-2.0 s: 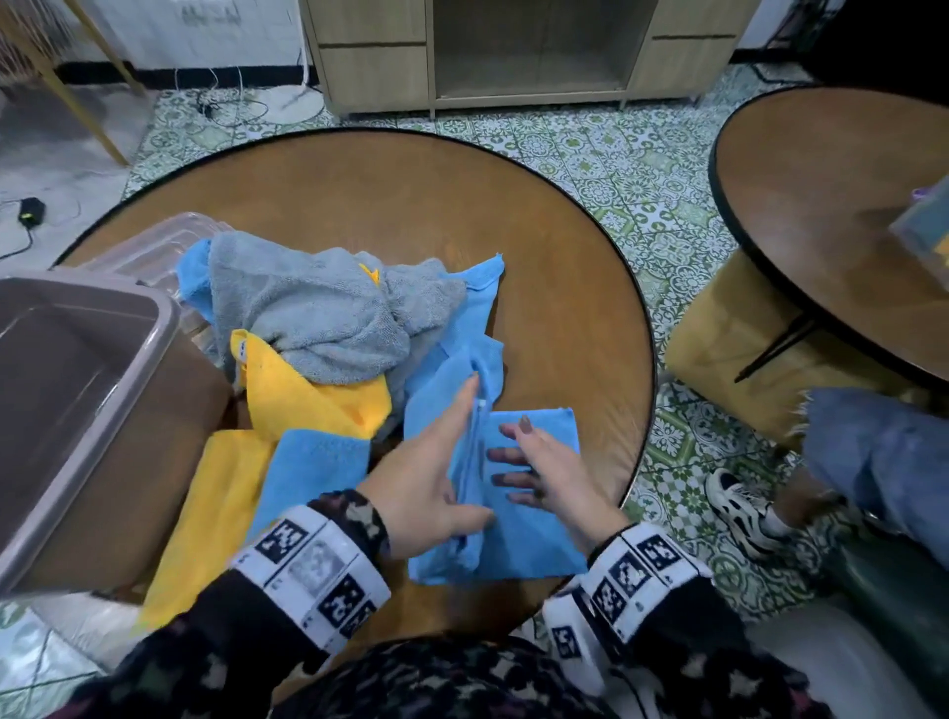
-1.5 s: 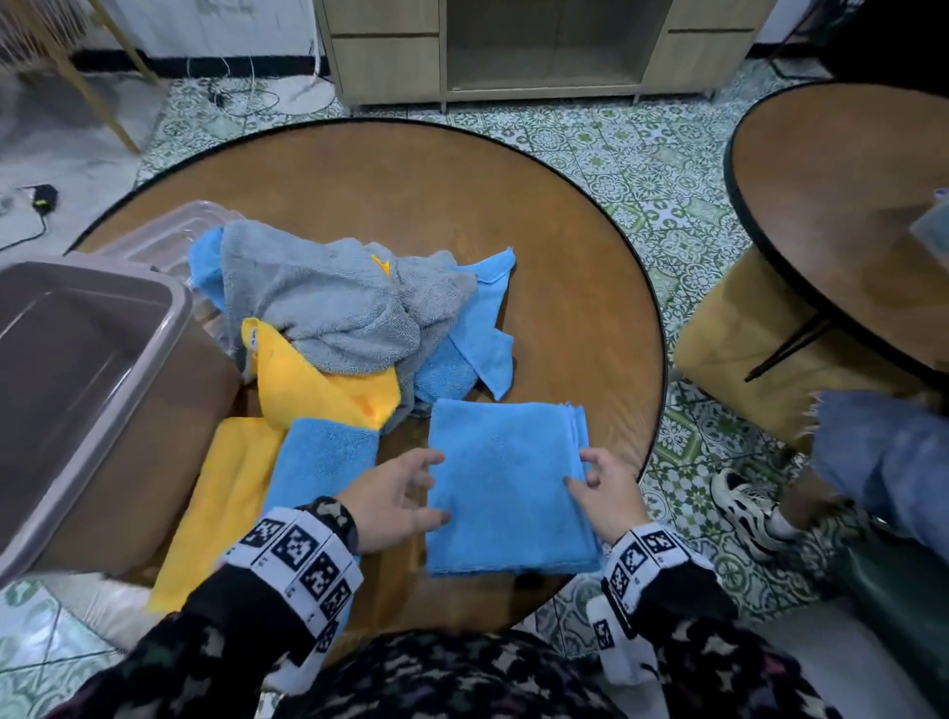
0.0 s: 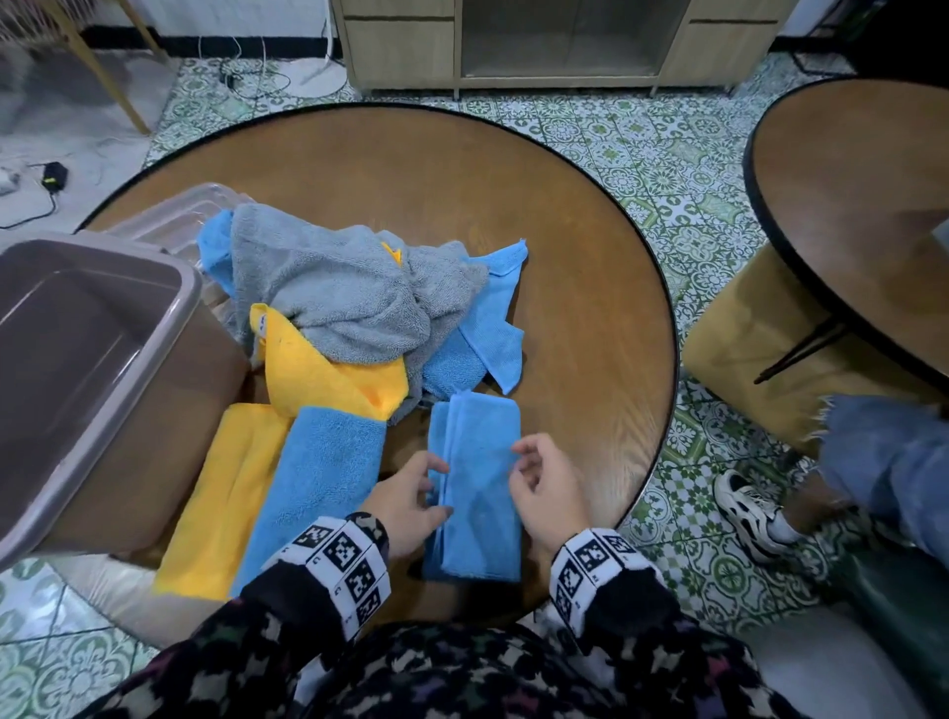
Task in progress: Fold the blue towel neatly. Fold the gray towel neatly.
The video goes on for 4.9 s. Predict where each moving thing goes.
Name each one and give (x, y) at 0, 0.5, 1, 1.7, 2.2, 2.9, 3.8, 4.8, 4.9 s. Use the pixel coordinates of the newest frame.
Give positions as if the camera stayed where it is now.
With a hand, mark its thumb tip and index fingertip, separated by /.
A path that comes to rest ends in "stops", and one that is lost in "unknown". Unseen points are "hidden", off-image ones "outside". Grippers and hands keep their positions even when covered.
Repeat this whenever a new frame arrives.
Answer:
smooth blue towel: (476, 486) (450, 452) (309, 506) (304, 590) hidden hidden hidden hidden hidden
fluffy blue folded towel: (316, 486) (316, 486) (286, 470) (236, 443) (165, 530) (244, 538) (229, 518) stops
gray towel: (334, 289) (334, 289) (334, 289) (334, 289) (334, 289) (334, 289) (332, 282) (460, 402) (480, 393)
yellow towel with white tag: (322, 375) (322, 375) (322, 375) (322, 375) (322, 375) (322, 375) (322, 375) (359, 419) (372, 417)
left hand: (450, 503)/(451, 470) (429, 464)/(397, 408) (281, 543)/(277, 501) (328, 498)/(318, 455) (299, 499)/(305, 432) (304, 503)/(272, 487) (336, 497)/(315, 448) (379, 418)/(379, 386) (383, 387)/(377, 325)
right hand: (510, 468)/(509, 451) (471, 480)/(486, 458) (363, 447)/(362, 388) (325, 438)/(315, 414) (338, 412)/(330, 402) (357, 480)/(383, 452) (402, 325)/(396, 326) (503, 338)/(495, 343) (513, 287)/(500, 288)

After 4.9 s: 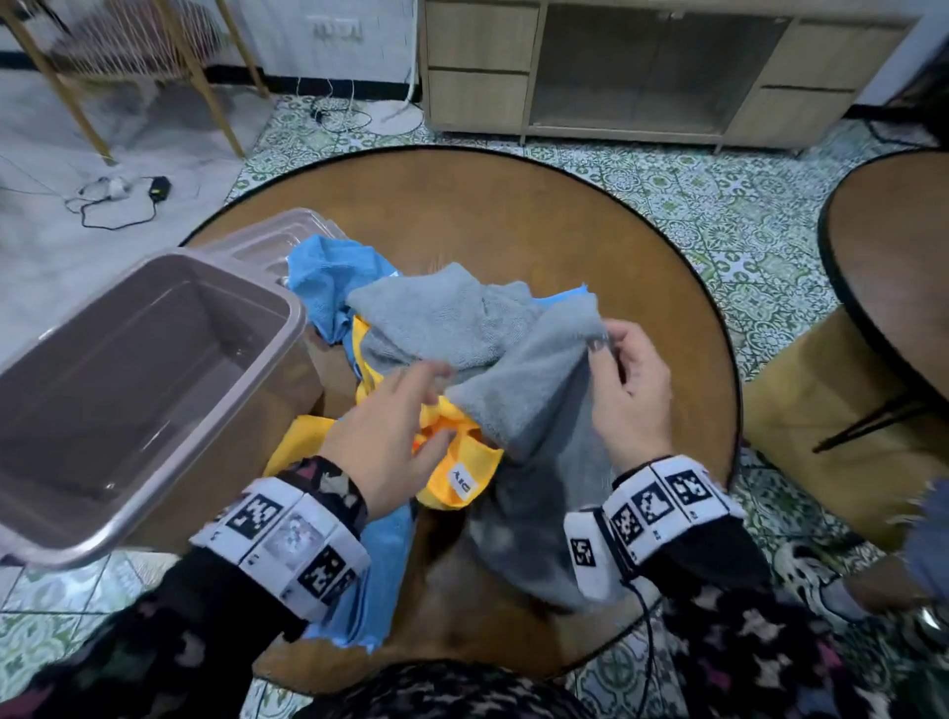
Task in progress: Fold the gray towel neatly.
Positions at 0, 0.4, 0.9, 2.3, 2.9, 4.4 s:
gray towel: (541, 437) (571, 413) (481, 374) (501, 323) (517, 294) (484, 460)
yellow towel with white tag: (452, 452) (475, 450) stops
left hand: (456, 422)/(456, 361) (385, 586)/(404, 532) (498, 390)/(479, 236) (438, 313)/(401, 222) (435, 310)/(428, 288) (417, 540)/(427, 490)
right hand: (592, 339)/(581, 339) (645, 319)/(635, 323) (502, 300)/(481, 295) (583, 327)/(635, 266) (607, 349)/(608, 322) (527, 566)/(525, 518)

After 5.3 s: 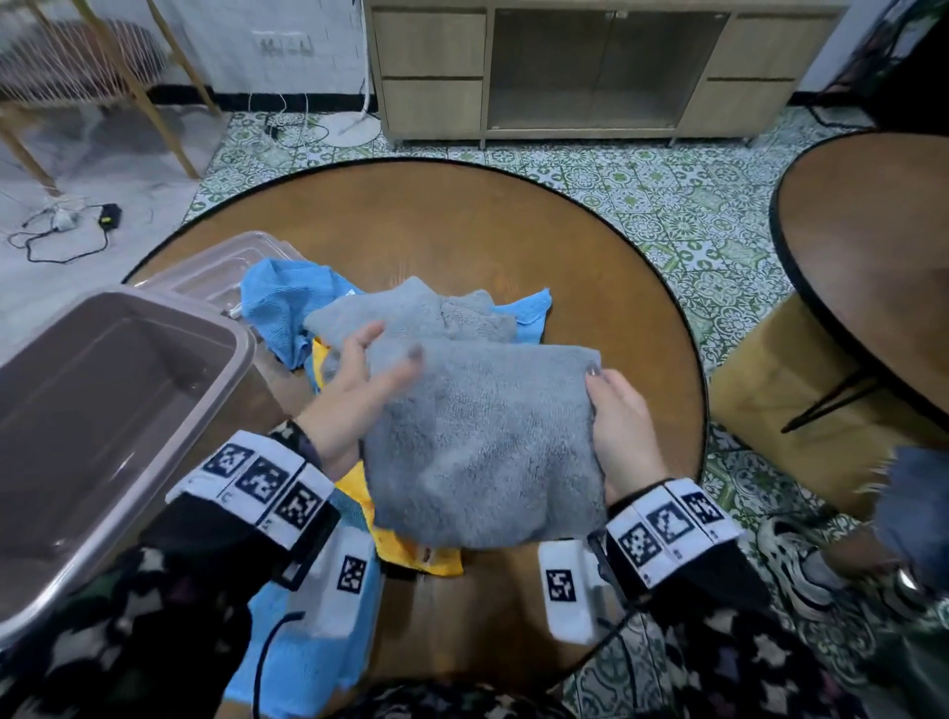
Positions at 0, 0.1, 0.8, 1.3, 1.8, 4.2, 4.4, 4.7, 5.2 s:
smooth blue towel: hidden hidden hidden hidden hidden hidden (360, 646) (360, 660) (356, 627)
fluffy blue folded towel: (311, 615) (311, 615) (311, 615) (311, 615) (311, 615) hidden (302, 591) (312, 595) (325, 589)
gray towel: (483, 442) (494, 472) (437, 472) (438, 469) (465, 471) (385, 521) hidden hidden hidden
left hand: (434, 349)/(403, 320) (452, 467)/(411, 352) (368, 462)/(377, 407) (381, 433)/(375, 400) (457, 549)/(492, 524) unknown
right hand: (582, 372)/(563, 382) (575, 381)/(555, 390) (503, 452)/(513, 428) (502, 454)/(526, 451) (461, 445)/(440, 450) (341, 608)/(342, 614) (342, 590)/(364, 564) (357, 549)/(402, 471) (410, 536)/(428, 469)

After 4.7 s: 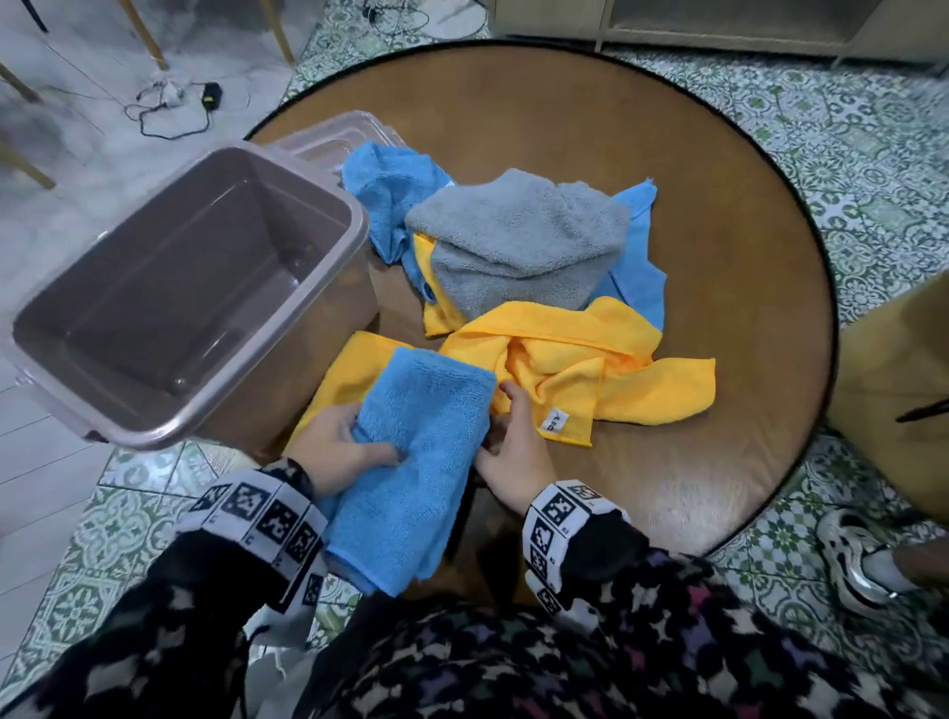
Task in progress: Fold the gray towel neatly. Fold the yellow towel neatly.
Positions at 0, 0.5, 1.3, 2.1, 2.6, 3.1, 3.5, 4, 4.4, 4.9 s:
smooth blue towel: (442, 534) (441, 505) hidden hidden hidden hidden hidden hidden hidden hidden
yellow towel with white tag: (575, 365) (575, 365) (561, 368) (665, 363) (655, 369) (622, 415) (617, 344) (699, 402) (687, 355) (598, 342)
left hand: (412, 470)/(408, 434) (399, 436)/(382, 352) (447, 435)/(461, 370) (469, 380)/(481, 341) (609, 325)/(606, 296) (565, 256)/(626, 241) (633, 124)/(647, 84) (606, 399)/(595, 430) (588, 321)/(592, 308) (475, 266)/(501, 178)
right hand: (444, 438)/(492, 375) (492, 438)/(516, 379) (580, 329)/(578, 319) (730, 244)/(746, 235) (703, 234)/(715, 239) (674, 409)/(648, 458) (624, 384)/(600, 373) (772, 346)/(805, 367) (820, 318)/(778, 287) (786, 350)/(827, 314)

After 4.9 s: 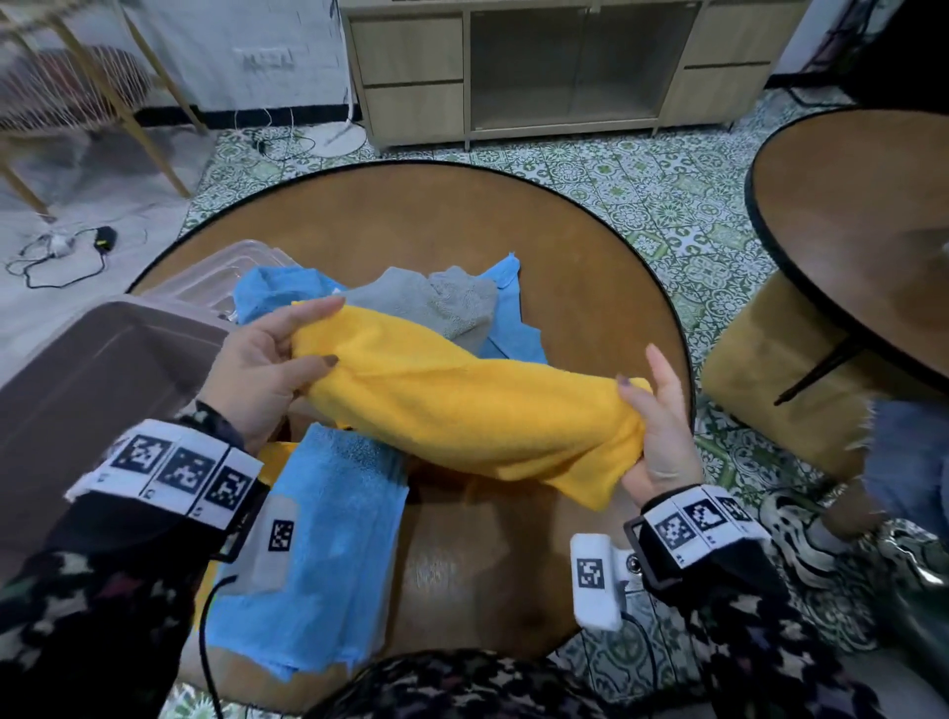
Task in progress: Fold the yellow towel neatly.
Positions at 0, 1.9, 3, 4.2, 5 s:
yellow towel with white tag: (467, 408) (406, 354) (468, 392) (458, 397) (456, 394)
left hand: (345, 368)/(348, 294) (224, 225)/(227, 246) (428, 372)/(430, 345) (415, 363)/(363, 335) (447, 397)/(455, 347)
right hand: (620, 379)/(644, 343) (571, 260)/(572, 290) (551, 355)/(534, 331) (573, 353)/(561, 359) (452, 356)/(467, 346)

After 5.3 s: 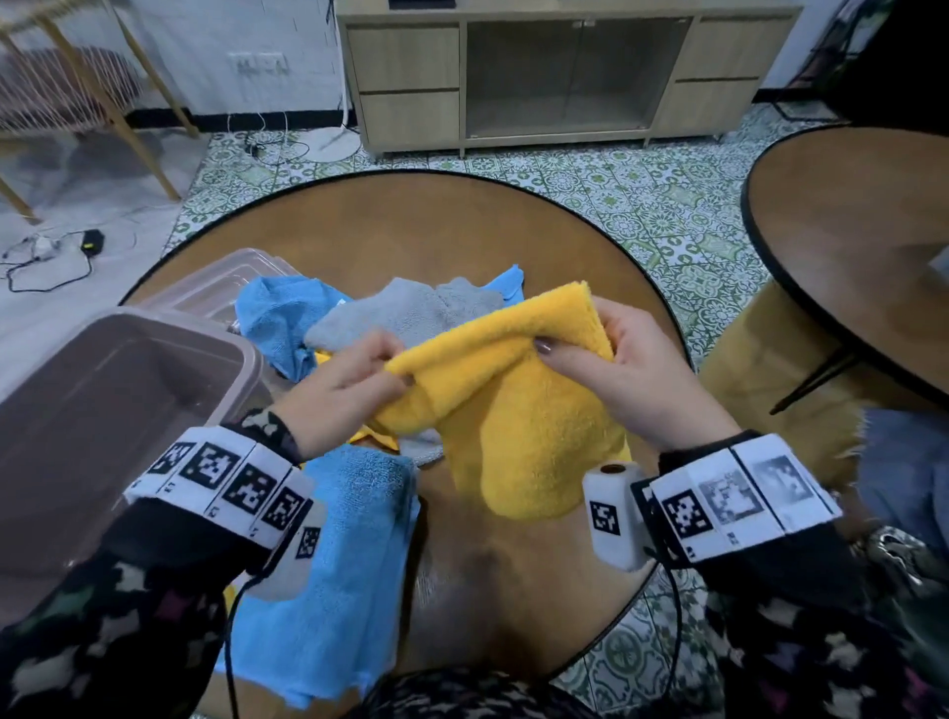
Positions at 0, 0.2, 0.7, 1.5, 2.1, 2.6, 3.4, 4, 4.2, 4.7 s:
yellow towel with white tag: (512, 400) (498, 402) (530, 370) (530, 506) (520, 512) (492, 412) (242, 465) (251, 524) (260, 524) (265, 513)
left hand: (417, 381)/(416, 375) (427, 364)/(412, 338) (429, 404)/(457, 374) (474, 500)/(488, 439) (504, 545)/(507, 499) (421, 434)/(419, 420) (218, 455)/(257, 419) (252, 553)/(278, 493) (250, 557)/(281, 505) (294, 510)/(303, 465)
right hand: (534, 343)/(525, 336) (559, 342)/(562, 331) (613, 409)/(618, 395) (585, 477)/(605, 484) (540, 520)/(557, 478) (503, 463)/(497, 399) (336, 625)/(297, 554) (342, 620)/(306, 552) (339, 621)/(303, 552) (332, 619)/(298, 549)

